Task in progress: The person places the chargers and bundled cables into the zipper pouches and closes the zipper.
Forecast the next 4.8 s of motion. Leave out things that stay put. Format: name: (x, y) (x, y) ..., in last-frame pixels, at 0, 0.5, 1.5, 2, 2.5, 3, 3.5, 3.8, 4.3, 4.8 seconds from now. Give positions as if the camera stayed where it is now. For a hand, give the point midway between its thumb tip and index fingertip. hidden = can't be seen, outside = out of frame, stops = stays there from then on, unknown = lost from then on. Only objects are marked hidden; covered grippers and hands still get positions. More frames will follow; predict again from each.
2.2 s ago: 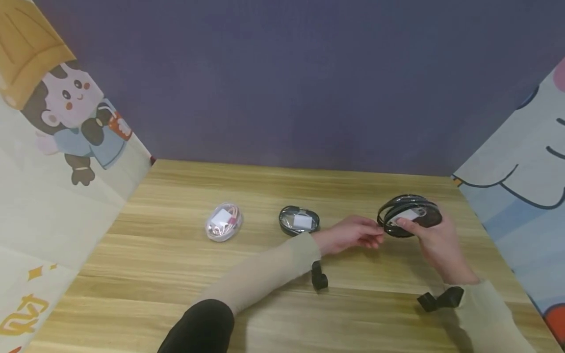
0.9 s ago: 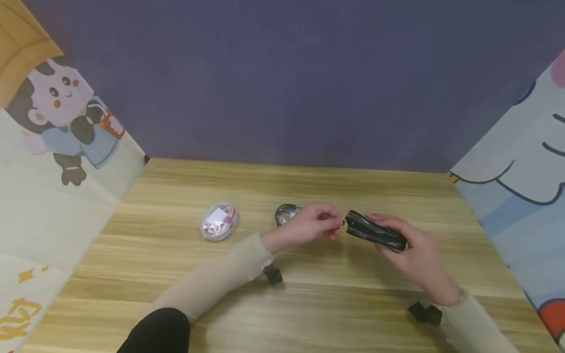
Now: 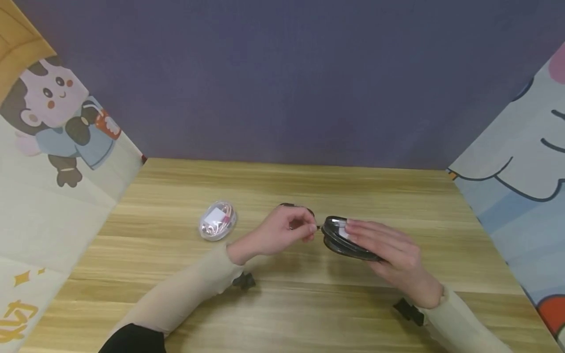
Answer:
right hand: (354, 245) (354, 240) (354, 236) (358, 238) (366, 244) (361, 252) (360, 247) (358, 243) (357, 240) (362, 248)

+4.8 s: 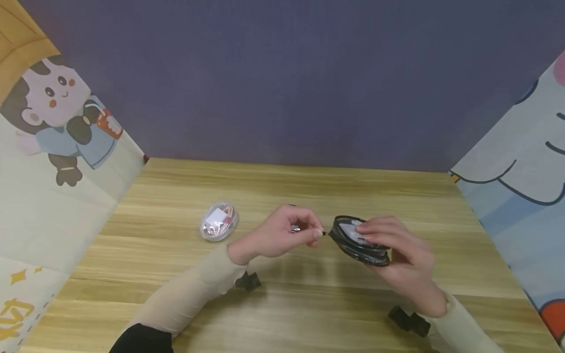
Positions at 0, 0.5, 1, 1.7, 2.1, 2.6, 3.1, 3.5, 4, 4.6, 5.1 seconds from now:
large black oval zipper pouch with clear window: (360, 241) (359, 241) (358, 239) (353, 236) (350, 238) (348, 241) (355, 243) (354, 241) (353, 236) (348, 240) (358, 242)
left hand: (323, 238) (324, 241) (327, 244) (331, 245) (330, 247) (328, 245) (323, 246) (326, 249) (330, 250) (327, 244) (322, 243)
right hand: (367, 249) (362, 250) (361, 248) (354, 243) (354, 242) (353, 244) (360, 250) (360, 246) (354, 241) (354, 242) (367, 242)

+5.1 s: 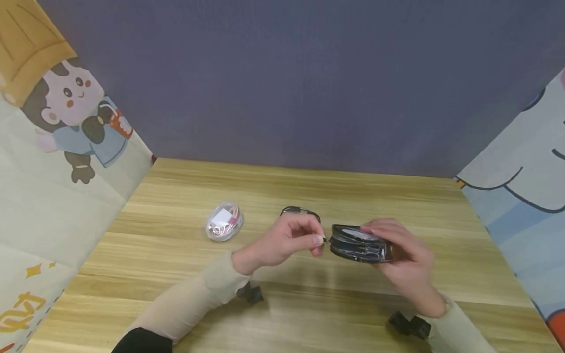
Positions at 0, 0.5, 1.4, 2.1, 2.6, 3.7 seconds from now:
large black oval zipper pouch with clear window: (361, 244) (361, 243) (360, 239) (357, 236) (367, 230) (397, 241)
left hand: (325, 245) (322, 242) (329, 244) (335, 248) (328, 242) (290, 238)
right hand: (370, 245) (370, 248) (362, 241) (358, 238) (372, 231) (401, 232)

